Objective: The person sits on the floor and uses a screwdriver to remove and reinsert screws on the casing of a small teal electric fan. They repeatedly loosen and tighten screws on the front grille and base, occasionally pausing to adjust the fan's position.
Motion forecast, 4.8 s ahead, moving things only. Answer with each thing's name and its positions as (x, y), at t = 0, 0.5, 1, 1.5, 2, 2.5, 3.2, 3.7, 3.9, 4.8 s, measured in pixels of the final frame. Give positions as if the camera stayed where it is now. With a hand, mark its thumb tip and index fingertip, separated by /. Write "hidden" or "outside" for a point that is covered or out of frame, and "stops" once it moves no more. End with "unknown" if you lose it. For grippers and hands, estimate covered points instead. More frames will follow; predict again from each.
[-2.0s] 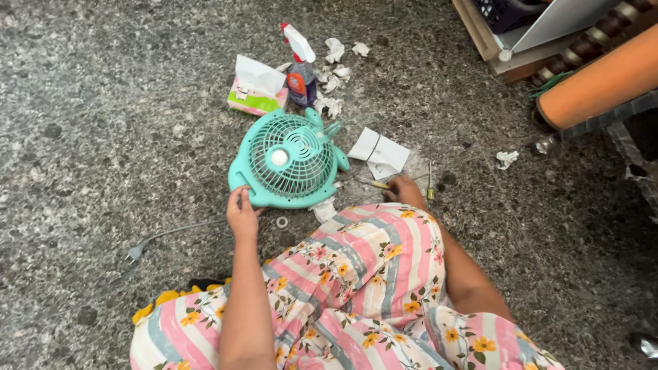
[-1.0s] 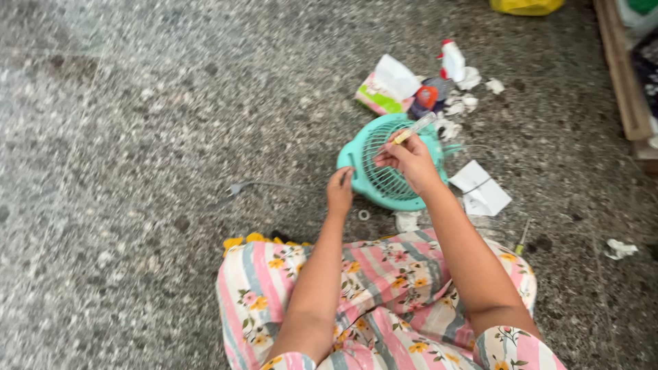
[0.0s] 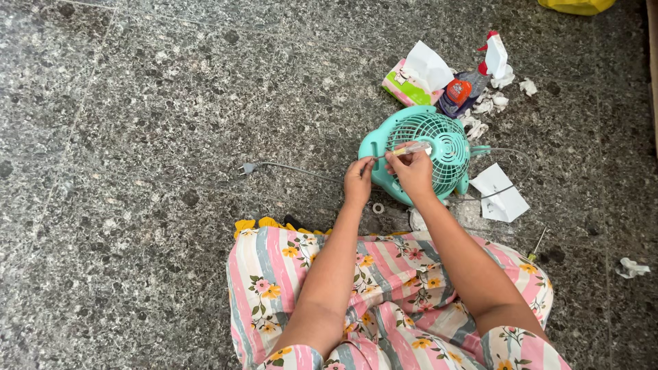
screwdriver with clear and yellow handle: (402, 151) (404, 150) (400, 153) (400, 152) (386, 156) (373, 169) (372, 161) (373, 154) stops
left hand: (372, 162)/(372, 159) (372, 162)/(372, 159) (372, 164)/(373, 160) (373, 163)/(375, 158) (369, 164)/(360, 152) (371, 167)/(364, 155) (376, 167)/(369, 157) stops
right hand: (389, 155)/(396, 150) (391, 153)/(399, 149) (386, 155)/(394, 151) (387, 155)/(396, 152) (386, 163)/(387, 162) (383, 171)/(384, 172) (385, 160)/(385, 158) (383, 163)/(383, 157) (383, 161)/(384, 157) (389, 161)/(386, 158)

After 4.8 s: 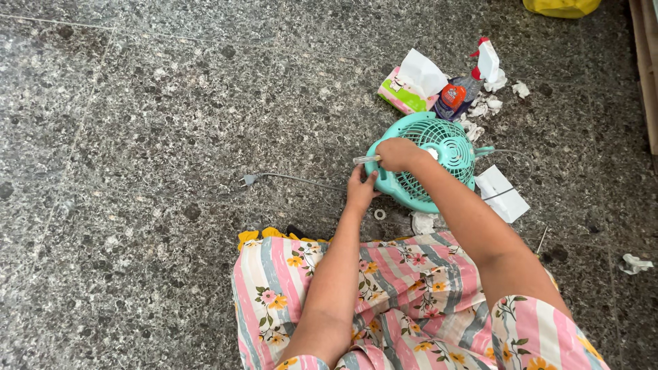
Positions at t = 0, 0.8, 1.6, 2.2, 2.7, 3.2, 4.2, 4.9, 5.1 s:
screwdriver with clear and yellow handle: (372, 158) (370, 156) (370, 158) (400, 133) (411, 165) (398, 163) (392, 164) stops
right hand: (388, 164)/(385, 162) (384, 165)/(386, 162) (384, 162)/(386, 160) (400, 142)/(405, 143) (418, 171)/(419, 162) (405, 167)/(404, 160) (398, 166)/(398, 161) (392, 167)/(395, 158) (396, 166)/(393, 154)

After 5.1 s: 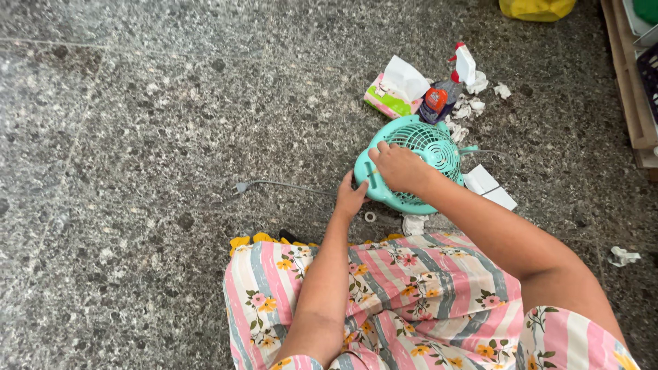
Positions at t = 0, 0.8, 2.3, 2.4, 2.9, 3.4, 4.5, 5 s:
right hand: (385, 172)/(382, 160) (390, 165)/(386, 157) (386, 175)/(391, 175) (385, 173)/(394, 171) (378, 173)/(383, 167) (384, 174)/(382, 170) (385, 177)/(381, 171) (379, 171)/(390, 171)

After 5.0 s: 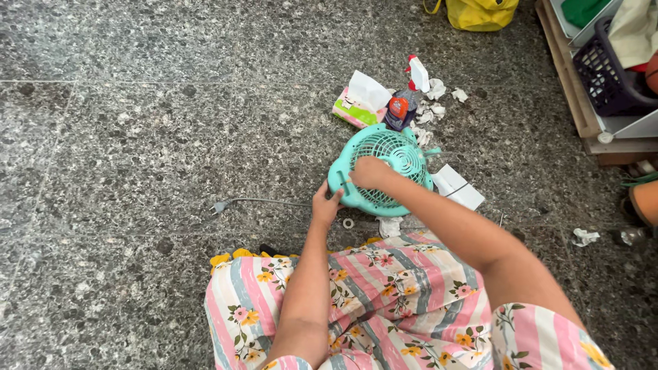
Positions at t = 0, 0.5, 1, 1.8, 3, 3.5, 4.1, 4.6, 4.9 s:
right hand: (351, 177)/(362, 176) (353, 180)/(353, 176) (356, 184)/(355, 172) (356, 186)/(361, 176) (352, 185)/(353, 179) (355, 181)/(358, 177) (363, 187)/(364, 184) (357, 185)/(355, 174) (355, 187)/(355, 183)

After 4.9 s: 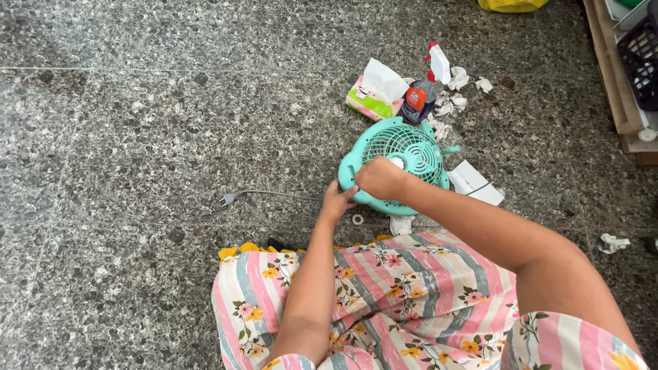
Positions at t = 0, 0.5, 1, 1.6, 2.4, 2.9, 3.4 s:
small teal electric fan: (394, 166) (395, 168) (392, 167) (385, 169) (341, 173) (346, 181) (347, 181)
screwdriver with clear and yellow handle: (363, 177) (363, 176) (409, 153) (429, 139) (451, 126) (422, 146) (408, 160)
left hand: (356, 187)/(349, 178) (356, 187)/(351, 181) (356, 184)/(346, 177) (347, 180)/(341, 176) (298, 159)/(297, 155) (307, 147)/(306, 150) (303, 155)/(301, 163)
right hand: (369, 184)/(370, 180) (362, 178)/(376, 176) (413, 160)/(422, 163) (436, 146)/(439, 148) (452, 140)/(459, 141) (420, 158)/(431, 154) (399, 158)/(400, 154)

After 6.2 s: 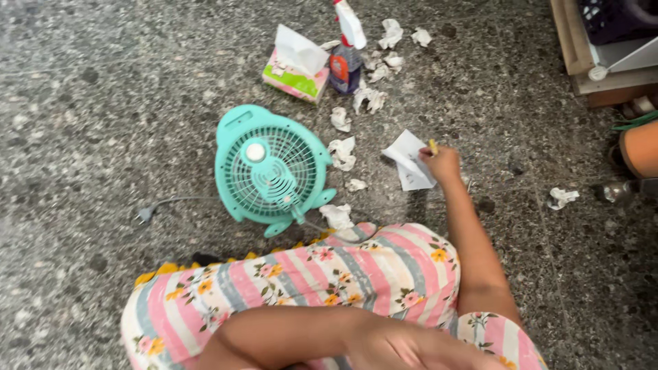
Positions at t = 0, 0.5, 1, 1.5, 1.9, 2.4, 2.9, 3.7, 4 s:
screwdriver with clear and yellow handle: (433, 147) (437, 149) (448, 158) (454, 164) (457, 163) (459, 163) (446, 155) (457, 153) (470, 139)
white paper sheet: (410, 161) (414, 156) (421, 153) stops
left hand: outside (388, 201)/(385, 199) (392, 196)/(404, 182) (399, 199)/(401, 187) (398, 197)/(404, 169) (400, 196)/(404, 169) (401, 197)/(403, 167) (401, 197)/(403, 168) (403, 197)/(409, 170)
right hand: (421, 157)/(423, 151) (426, 159)/(429, 152) (439, 158)/(446, 153) (446, 162)/(454, 158) (446, 162)/(454, 158) (447, 163)/(454, 159) (439, 154)/(443, 151) (444, 151)/(443, 152) (455, 141)/(451, 144)

